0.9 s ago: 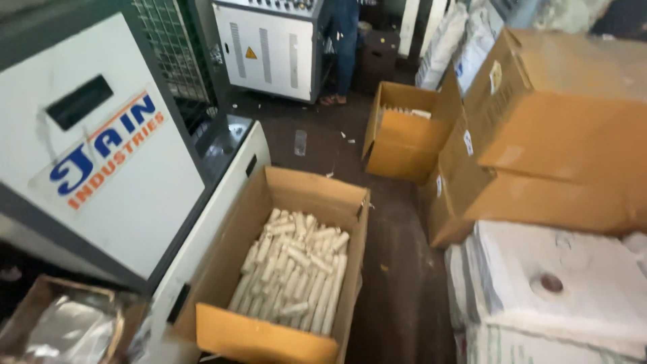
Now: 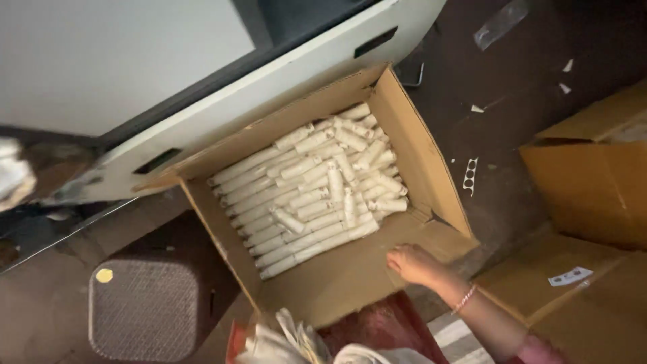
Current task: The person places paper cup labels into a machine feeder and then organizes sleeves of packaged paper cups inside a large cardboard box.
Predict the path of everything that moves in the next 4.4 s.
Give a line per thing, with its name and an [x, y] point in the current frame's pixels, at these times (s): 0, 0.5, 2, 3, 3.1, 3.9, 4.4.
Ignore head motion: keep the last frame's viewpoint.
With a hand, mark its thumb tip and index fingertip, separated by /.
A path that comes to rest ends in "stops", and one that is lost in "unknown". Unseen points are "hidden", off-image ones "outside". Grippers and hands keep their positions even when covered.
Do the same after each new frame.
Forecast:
short sleeve of paper cups: [350, 207] [350, 207] [340, 185] [344, 191] [347, 194] [377, 196] [371, 196]
short sleeve of paper cups: [388, 205] [388, 205] [388, 205] [384, 199] [384, 199] [388, 183] [387, 169]
right hand: [389, 263]/[394, 263] [390, 184]/[391, 178] [400, 187]/[396, 180] [393, 206]/[394, 203] [393, 210]/[389, 203] [416, 202]/[414, 198] [402, 187]/[387, 180]

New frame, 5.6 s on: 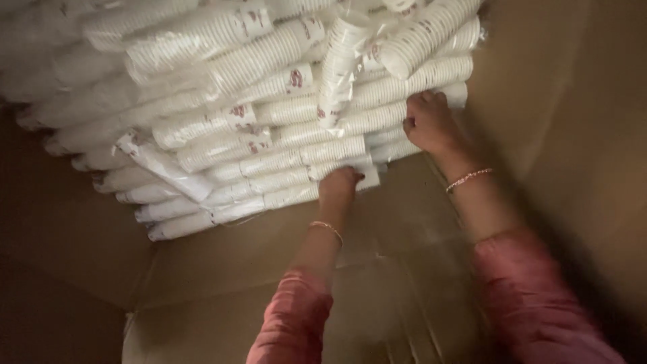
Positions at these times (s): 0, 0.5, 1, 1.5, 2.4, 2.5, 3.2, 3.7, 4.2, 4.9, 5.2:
short sleeve of paper cups: [340, 71] [340, 71] [348, 25] [374, 99] [347, 146] [344, 144] [337, 137] hidden hidden hidden hidden
short sleeve of paper cups: [429, 32] [429, 32] [420, 33] [463, 85] [418, 127] [414, 123] [408, 119] [408, 119] hidden hidden hidden
short sleeve of paper cups: hidden hidden hidden [425, 65] [425, 65] [425, 65] [419, 64] [325, 196] [430, 175] [445, 139] [441, 145]
short sleeve of paper cups: [224, 150] [224, 150] [224, 150] [224, 150] [224, 150] [224, 150] [229, 133] [262, 128] [373, 158] [377, 151] [380, 158]
left hand: [362, 181]/[352, 182] [333, 184]/[333, 184] [352, 72]/[335, 55] [385, 136]/[387, 89] [370, 157]/[363, 149] [358, 158]/[350, 157] [245, 136]/[243, 125] [283, 123]/[259, 111] [384, 151]/[389, 151] [380, 147]/[386, 147] [376, 153]/[388, 166]
right hand: [407, 120]/[411, 114] [360, 152]/[362, 149] [414, 55]/outside [450, 91]/[476, 61] [434, 112]/[426, 112] [431, 110]/[423, 120] [432, 84]/[440, 59] [344, 219]/[342, 188] [446, 207]/[440, 172] [452, 152]/[432, 128] [426, 147]/[421, 132]

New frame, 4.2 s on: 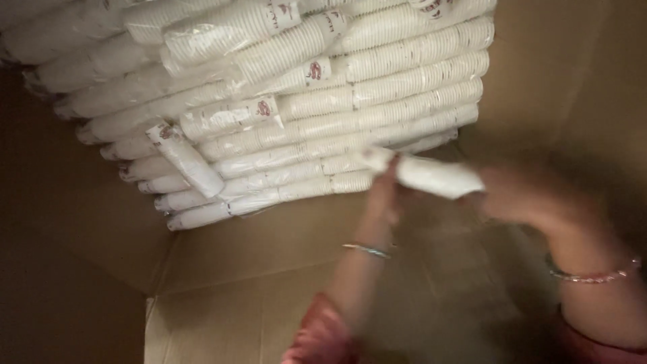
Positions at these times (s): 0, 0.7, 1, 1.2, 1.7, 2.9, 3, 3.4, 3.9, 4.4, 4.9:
short sleeve of paper cups: [443, 179] [457, 145] [453, 150] [439, 151] [431, 147] [427, 146] [427, 146] [427, 146] hidden hidden hidden
short sleeve of paper cups: [386, 162] [390, 155] [392, 162] [389, 160] [380, 158] [354, 167] [354, 167] [354, 167] hidden hidden hidden
short sleeve of paper cups: [433, 6] [433, 6] [433, 6] [433, 6] [433, 6] [433, 6] [433, 6] [427, 18] [427, 78] [480, 150] [463, 176]
short sleeve of paper cups: [288, 80] [288, 80] [288, 80] [288, 80] [288, 80] [288, 80] [288, 80] [288, 80] [290, 90] [369, 150] [401, 181]
short sleeve of paper cups: [228, 118] [228, 118] [228, 118] [228, 118] [228, 118] [228, 118] [228, 118] [228, 118] [216, 135] [233, 153] [233, 153]
short sleeve of paper cups: [288, 49] [288, 49] [288, 49] [288, 49] [288, 49] [288, 49] [288, 49] [288, 49] [286, 44] [291, 77] [291, 77]
left hand: [396, 156]/[400, 156] [391, 151]/[397, 152] [387, 157]/[398, 171] [387, 156]/[395, 168] [383, 156]/[390, 159] [325, 158]/[323, 166] [324, 160]/[323, 167] [329, 157]/[322, 160] [300, 101]/[295, 72] [355, 143]/[353, 138] [385, 170]/[391, 167]
right hand: [458, 212]/[452, 177] [464, 158]/[444, 133] [438, 152]/[433, 137] [440, 137]/[453, 136] [429, 142]/[443, 136] unknown

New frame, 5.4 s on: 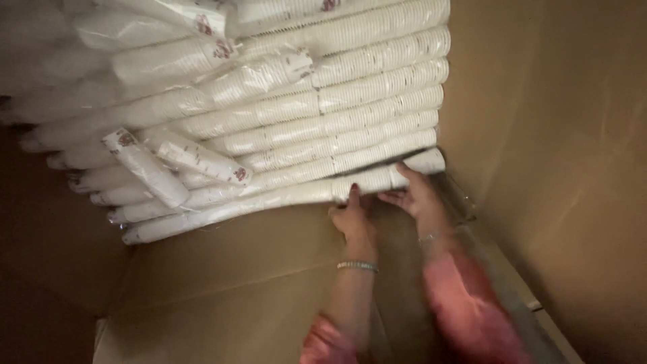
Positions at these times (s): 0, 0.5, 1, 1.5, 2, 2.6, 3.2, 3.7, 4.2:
short sleeve of paper cups: [359, 184] [349, 184] [342, 188] hidden hidden hidden hidden hidden hidden
short sleeve of paper cups: [202, 160] [202, 160] [218, 157] [218, 169] [335, 183] [344, 214] stops
short sleeve of paper cups: [261, 78] [261, 78] [261, 78] [288, 201] [408, 195] [389, 205] stops
short sleeve of paper cups: [174, 61] [174, 61] [174, 61] [174, 61] [174, 61] [251, 139] [332, 199] stops
short sleeve of paper cups: [291, 10] [291, 10] [291, 10] [291, 10] [291, 10] [345, 118] [408, 172] stops
short sleeve of paper cups: [126, 30] [126, 30] [126, 30] [126, 30] [126, 30] [126, 30] [126, 30] [155, 40] [264, 144]
short sleeve of paper cups: hidden hidden hidden hidden hidden hidden hidden [399, 0] [357, 142]
left hand: [352, 190]/[346, 194] [325, 192]/[319, 196] [221, 161]/[206, 166] [223, 149]/[193, 157] [304, 172]/[304, 171] [252, 142]/[255, 114] [301, 161]/[308, 147] [192, 50]/[179, 43] [260, 160]/[257, 127]
right hand: [398, 166]/[392, 169] [412, 166]/[416, 167] [355, 128]/[358, 122] [326, 208]/[320, 172] [399, 147]/[406, 126] [361, 129]/[334, 101] [385, 164]/[395, 137] [383, 21]/outside [363, 156]/[362, 120]

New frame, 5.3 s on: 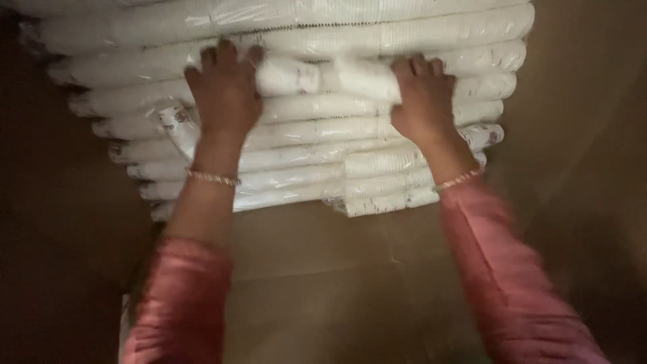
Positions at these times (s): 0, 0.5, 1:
short sleeve of paper cups: [184, 136] [184, 136] [213, 135]
short sleeve of paper cups: [273, 77] [387, 148] [385, 124]
short sleeve of paper cups: [379, 79] [444, 127] hidden
left hand: [250, 88]/[257, 50] [370, 145]/[371, 126] [235, 143]/[196, 129]
right hand: [399, 104]/[392, 65] [460, 123]/[457, 85] [346, 8]/outside

